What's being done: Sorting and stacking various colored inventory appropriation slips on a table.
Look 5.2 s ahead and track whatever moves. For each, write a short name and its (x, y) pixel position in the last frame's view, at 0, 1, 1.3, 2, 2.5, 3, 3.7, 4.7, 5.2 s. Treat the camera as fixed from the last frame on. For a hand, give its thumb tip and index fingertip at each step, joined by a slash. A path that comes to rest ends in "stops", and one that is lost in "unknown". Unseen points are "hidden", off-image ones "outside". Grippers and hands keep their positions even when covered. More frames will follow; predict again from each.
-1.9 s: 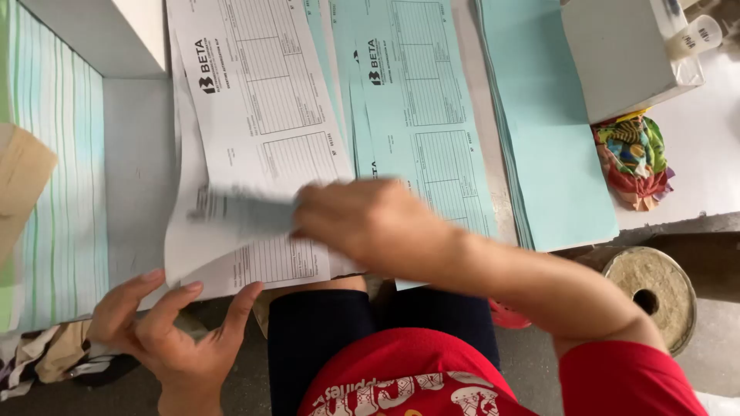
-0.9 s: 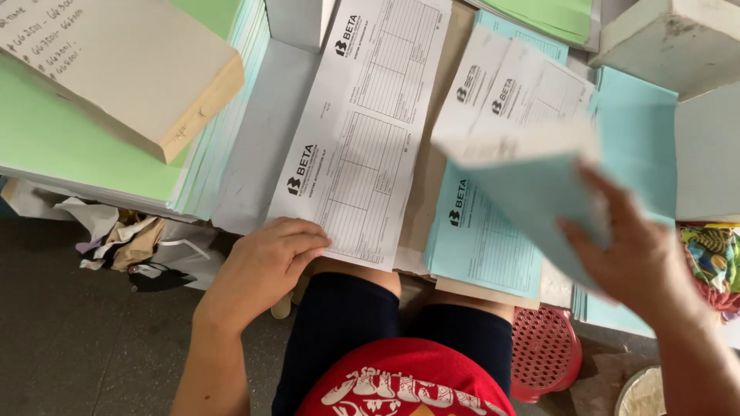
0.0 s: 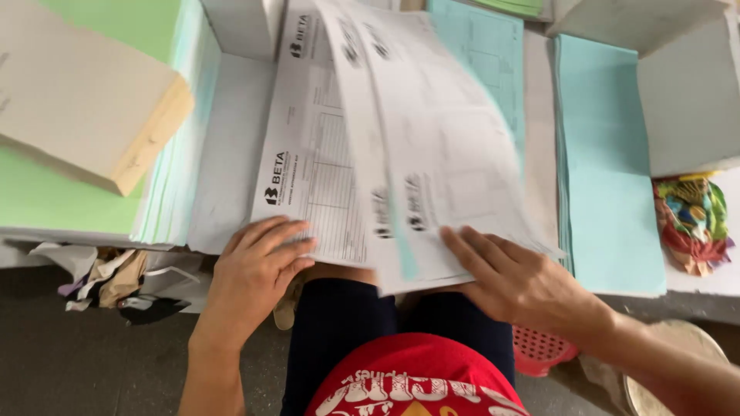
bundle of white and blue slips: (434, 144) (490, 145) (501, 137) (351, 99) (465, 150) (485, 153) (353, 74) (471, 134) (496, 144)
left hand: (311, 265)/(311, 244) (306, 256)/(305, 243) (304, 259)/(307, 247) (322, 244)/(285, 221) (302, 248)/(303, 237) (307, 254)/(294, 248) (310, 244)/(306, 234) (327, 263)/(325, 248) (309, 260)/(307, 249)
right hand: (467, 277)/(484, 275) (503, 257)/(514, 245) (550, 193)/(572, 150) (398, 189)/(397, 184) (483, 298)/(469, 278) (506, 257)/(515, 243) (382, 201)/(386, 163) (456, 274)/(457, 261) (505, 260)/(513, 242)

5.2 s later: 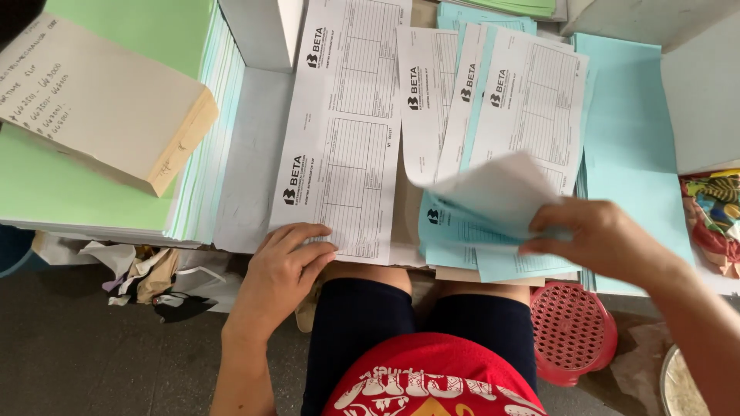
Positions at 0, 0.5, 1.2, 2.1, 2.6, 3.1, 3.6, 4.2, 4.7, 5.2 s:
bundle of white and blue slips: (509, 139) (575, 76) (355, 102) (493, 139) (498, 115) (499, 152) (555, 136) (575, 119) (584, 118) (699, 98)
white BETA slip: hidden hidden hidden (353, 124) (353, 124) (353, 124) (353, 124) (355, 131) (356, 130) (443, 141)
left hand: (330, 258)/(328, 248) (332, 247)/(327, 243) (392, 270)/(384, 249) (423, 263)/(417, 247) (507, 317)/(527, 263) (446, 296)/(440, 279) (341, 254)/(339, 245) (334, 258)/(325, 249) (317, 249)/(321, 240) (439, 263)/(456, 252)
right hand: (524, 254)/(532, 236) (614, 77)/(575, 14) (395, 183)/(390, 179) (473, 284)/(476, 265) (559, 202)/(556, 200) (516, 263)/(521, 251) (613, 214)/(615, 196) (639, 163)/(648, 151) (662, 144)/(650, 118) (650, 208)/(635, 174)

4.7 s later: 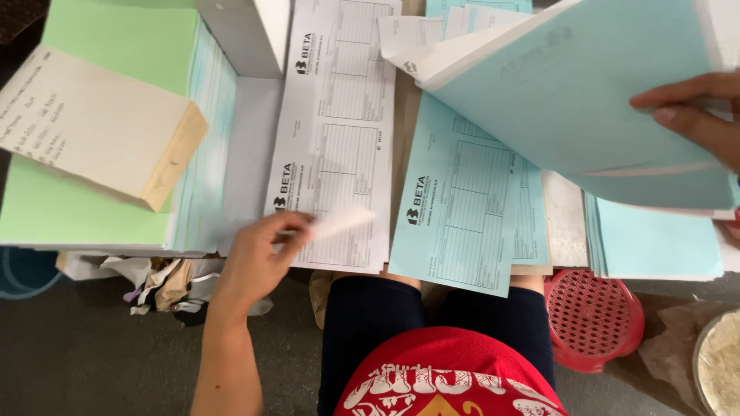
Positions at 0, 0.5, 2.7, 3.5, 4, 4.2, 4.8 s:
bundle of white and blue slips: (578, 92) (675, 61) (642, 59) (472, 138) (469, 121) (469, 109) (548, 66)
white BETA slip: (335, 127) (424, 130) hidden hidden hidden hidden hidden
white BETA slip: hidden hidden (403, 125) (387, 133) (378, 115) (377, 91) hidden
white BETA slip: hidden hidden (339, 147) (339, 147) (339, 147) (339, 147) (345, 110)
left hand: (313, 247)/(317, 238) (435, 253)/(452, 241) (449, 241)/(463, 215) (474, 257)/(467, 242) (451, 261)/(452, 227) (352, 260)/(350, 225) (318, 182)/(301, 140)
right hand: (662, 112)/(648, 86) (632, 183)/(615, 148) (651, 108)/(637, 67) (495, 265)/(483, 223) (502, 230)/(502, 212) (539, 198)/(547, 186) (652, 89)/(624, 75)

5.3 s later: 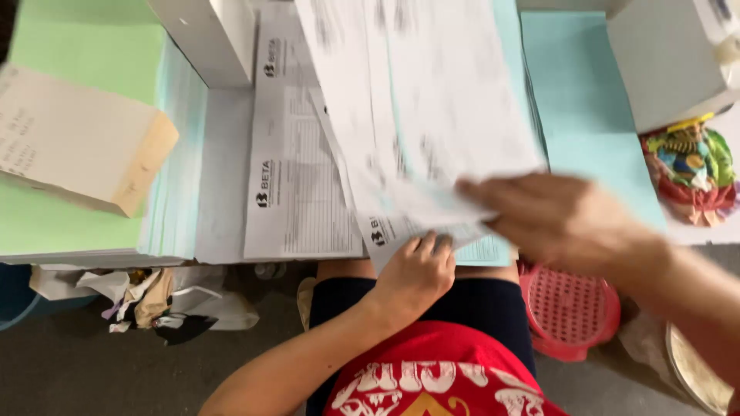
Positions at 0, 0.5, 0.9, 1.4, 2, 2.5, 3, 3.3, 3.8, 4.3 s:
bundle of white and blue slips: (422, 104) (439, 132) (439, 131) (397, 84) (442, 88) (431, 131) (429, 159) (395, 199) (416, 186) (426, 181)
white BETA slip: (387, 220) (353, 207) (350, 196) hidden hidden hidden hidden hidden hidden hidden
left hand: (437, 259)/(442, 249) (457, 256)/(443, 244) (447, 245)/(451, 231) (467, 253)/(453, 214) (242, 163)/(187, 135) (292, 216)/(236, 174) (264, 192)/(154, 145) (310, 201)/(258, 135) (273, 241)/(147, 236) (286, 244)/(219, 193)
right hand: (487, 220)/(483, 196) (469, 257)/(451, 219) (471, 241)/(462, 217) (476, 125)/(404, 105) (693, 109)/(724, 83) (543, 220)/(571, 210) (570, 182)/(606, 162) (488, 190)/(511, 158) (586, 229)/(660, 193) (554, 212)/(607, 182)

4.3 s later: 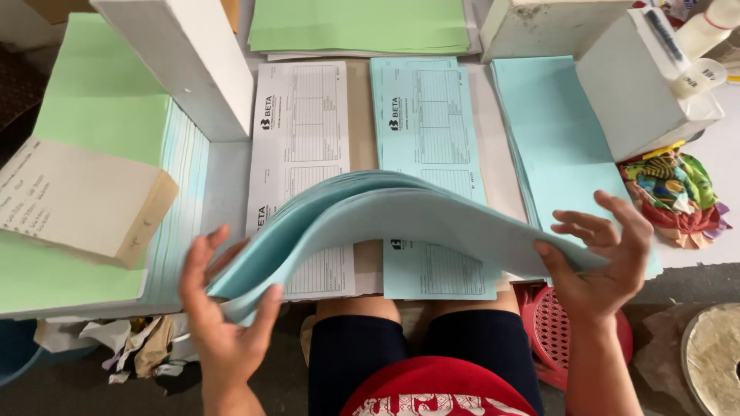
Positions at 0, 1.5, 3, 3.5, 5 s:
bundle of white and blue slips: (399, 214) (384, 245) (548, 178) (565, 172) (544, 233)
left hand: (275, 280)/(213, 238) (282, 248)/(263, 227) (406, 227)/(403, 201) (444, 287)/(450, 265) (449, 279)/(451, 258)
right hand: (526, 234)/(563, 204) (472, 229)/(496, 194) (630, 256)/(627, 250) (611, 255)/(657, 249) (616, 254)/(683, 253)

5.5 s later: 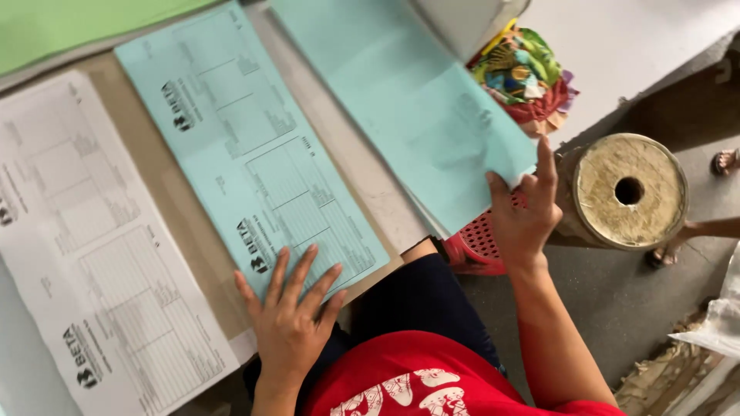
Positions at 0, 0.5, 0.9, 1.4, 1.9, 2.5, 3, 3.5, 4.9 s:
blue BETA slip: (410, 98) (457, 90) (451, 102) (464, 89) (424, 72) (288, 198) (263, 179) (250, 165) (250, 165)
white BETA slip: hidden (388, 109) (390, 145) (367, 149) (386, 150) (386, 150) (386, 150) (386, 150) (427, 114)
left hand: (346, 293)/(339, 270) (347, 294)/(338, 272) (343, 294)/(337, 271) (343, 303)/(334, 276) (344, 306)/(333, 273) (275, 304)/(229, 253) (257, 285)/(245, 259) (253, 284)/(240, 263) (399, 189)/(425, 151)
right hand: (495, 172)/(539, 147) (536, 162)/(598, 137) (558, 152)/(594, 124) (562, 157)/(550, 126) (498, 195)/(481, 189) (341, 355)/(286, 350) (313, 328)/(290, 270) (410, 206)/(422, 164) (490, 191)/(509, 183)

